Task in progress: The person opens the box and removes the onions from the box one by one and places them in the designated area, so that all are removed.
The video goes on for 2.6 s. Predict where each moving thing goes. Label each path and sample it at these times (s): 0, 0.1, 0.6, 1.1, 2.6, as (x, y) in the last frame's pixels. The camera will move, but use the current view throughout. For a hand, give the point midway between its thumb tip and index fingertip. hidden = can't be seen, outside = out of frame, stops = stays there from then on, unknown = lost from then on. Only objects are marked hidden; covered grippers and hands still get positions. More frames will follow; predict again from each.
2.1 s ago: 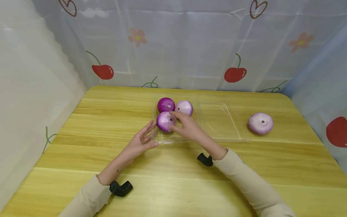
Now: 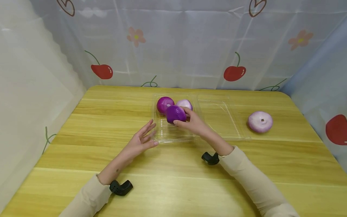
large dark purple onion with a pale side: (176, 115) (177, 114) (184, 112) (200, 112) (280, 114)
right hand: (178, 115) (179, 114) (185, 113) (202, 112) (289, 114)

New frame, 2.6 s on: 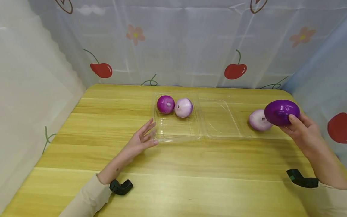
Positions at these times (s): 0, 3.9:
large dark purple onion with a pale side: (282, 113) (285, 125)
right hand: (291, 113) (307, 108)

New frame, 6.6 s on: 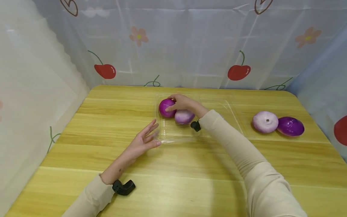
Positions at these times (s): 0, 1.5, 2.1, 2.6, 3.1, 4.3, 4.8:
round magenta onion: (168, 108) (171, 104) (185, 107) (209, 113) (232, 121) (275, 138) (278, 141)
right hand: (168, 104) (171, 101) (187, 104) (209, 110) (233, 117) (279, 132) (282, 136)

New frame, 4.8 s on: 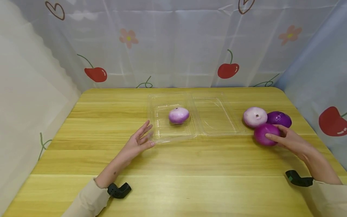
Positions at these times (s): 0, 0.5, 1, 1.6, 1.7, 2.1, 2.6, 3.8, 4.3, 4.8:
right hand: (271, 130) (271, 130) (271, 131) (276, 125) (274, 123) (239, 106) (196, 104) (178, 115) stops

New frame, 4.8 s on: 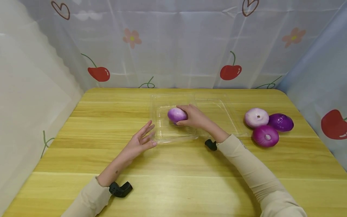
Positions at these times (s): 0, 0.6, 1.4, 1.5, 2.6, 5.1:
light violet and white onion: (177, 115) (180, 110) (199, 111) (202, 111) (243, 123) hidden
right hand: (178, 115) (182, 110) (201, 111) (204, 112) (249, 122) unknown

